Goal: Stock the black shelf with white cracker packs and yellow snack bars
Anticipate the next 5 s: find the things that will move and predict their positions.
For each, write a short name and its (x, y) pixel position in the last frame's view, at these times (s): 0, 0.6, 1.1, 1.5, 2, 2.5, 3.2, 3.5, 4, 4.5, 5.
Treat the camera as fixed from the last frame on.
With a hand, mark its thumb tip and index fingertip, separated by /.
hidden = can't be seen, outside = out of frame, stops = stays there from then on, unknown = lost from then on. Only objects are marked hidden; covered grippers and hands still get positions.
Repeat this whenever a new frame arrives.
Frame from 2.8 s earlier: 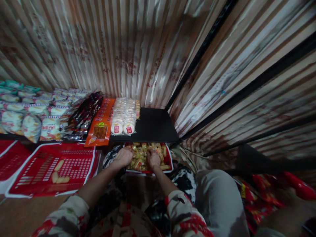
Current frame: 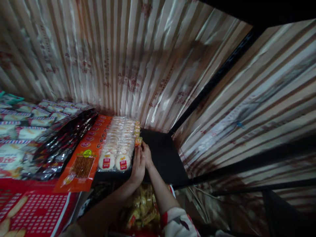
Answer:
yellow wrapped snack bars: hidden hidden hidden hidden hidden (133, 215) (132, 208) (133, 206) (140, 177) (139, 151) (137, 149)
left hand: (142, 156)/(140, 148) (141, 155)/(137, 146) (140, 157)/(138, 150) (136, 196)/(141, 196) (129, 214)/(133, 209) (130, 216)/(131, 210) (128, 206)/(130, 199) (131, 202)/(137, 199) (133, 187)/(136, 174) (140, 168)/(139, 160) (140, 162)/(137, 153)
right hand: (139, 147)/(139, 141) (138, 147)/(139, 139) (139, 148)/(142, 143) (147, 188)/(143, 188) (134, 216)/(133, 209) (139, 213)/(137, 210) (143, 206)/(143, 199) (138, 206)/(136, 193) (142, 178)/(141, 171) (140, 153)/(141, 148) (138, 150)/(140, 145)

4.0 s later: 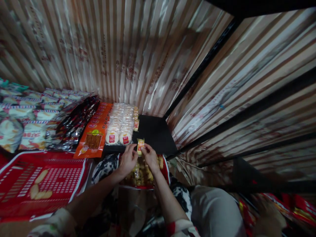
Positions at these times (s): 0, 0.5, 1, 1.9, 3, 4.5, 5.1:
yellow wrapped snack bars: (141, 145) (139, 129) (137, 128) (136, 127) (136, 130) stops
yellow wrapped snack bars: hidden hidden hidden hidden (127, 165) (136, 162) (138, 156)
left hand: (135, 153)/(137, 145) (140, 141)/(139, 137) (140, 138)/(137, 132) (140, 137)/(136, 132) (127, 173)/(126, 163) (139, 159)/(137, 165) (140, 150)/(138, 152)
right hand: (142, 148)/(141, 144) (140, 132)/(141, 129) (138, 130)/(139, 127) (137, 130)/(138, 126) (130, 170)/(128, 163) (139, 164)/(141, 153) (140, 161)/(139, 155)

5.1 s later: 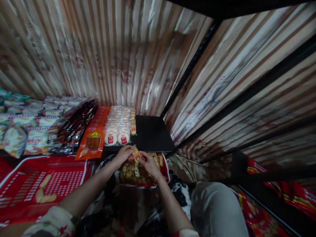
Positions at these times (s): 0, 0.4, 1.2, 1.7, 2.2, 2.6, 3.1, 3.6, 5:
yellow wrapped snack bars: (136, 153) (138, 140) (134, 132) (134, 133) (134, 133) (134, 131) (134, 131) (134, 129) hidden
left hand: (137, 148)/(135, 150) (135, 139)/(135, 140) (137, 136)/(139, 134) (138, 139)/(137, 135) (138, 139)/(135, 136) (137, 136)/(135, 134) stops
right hand: (137, 158)/(136, 153) (137, 143)/(140, 142) (136, 136)/(136, 133) (136, 137)/(136, 133) (138, 128)/(136, 126) (139, 126)/(137, 125) unknown

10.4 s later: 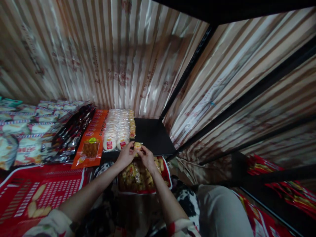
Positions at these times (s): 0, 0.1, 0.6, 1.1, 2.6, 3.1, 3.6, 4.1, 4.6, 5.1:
yellow wrapped snack bars: (138, 147) (138, 142) (135, 135) (134, 134) (133, 137) stops
left hand: (136, 152)/(136, 143) (137, 150)/(137, 142) (139, 144)/(137, 139) (138, 142)/(138, 137) (131, 193)/(132, 196) (129, 204)/(129, 207) (130, 199)/(131, 199) (125, 169)/(127, 169) unknown
right hand: (137, 151)/(136, 146) (137, 146)/(137, 142) (134, 139)/(134, 135) (135, 139)/(135, 133) (133, 193)/(131, 188) (134, 199)/(135, 194) (136, 198)/(135, 197) (125, 169)/(122, 169) (127, 171)/(125, 169) (133, 172)/(131, 164)

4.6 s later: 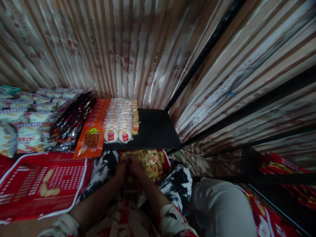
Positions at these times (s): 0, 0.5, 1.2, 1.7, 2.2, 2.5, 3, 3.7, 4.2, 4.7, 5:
yellow wrapped snack bars: hidden (135, 166) (138, 132) (138, 132) stops
right hand: (129, 162)/(127, 160) (136, 164)/(134, 156) (139, 138)/(140, 133) (138, 135)/(139, 130) (139, 136)/(139, 134) (143, 134)/(140, 132) (145, 121)/(136, 120) (145, 113)/(137, 112) (145, 102)/(138, 103) (142, 101)/(135, 102) (144, 102)/(137, 102)

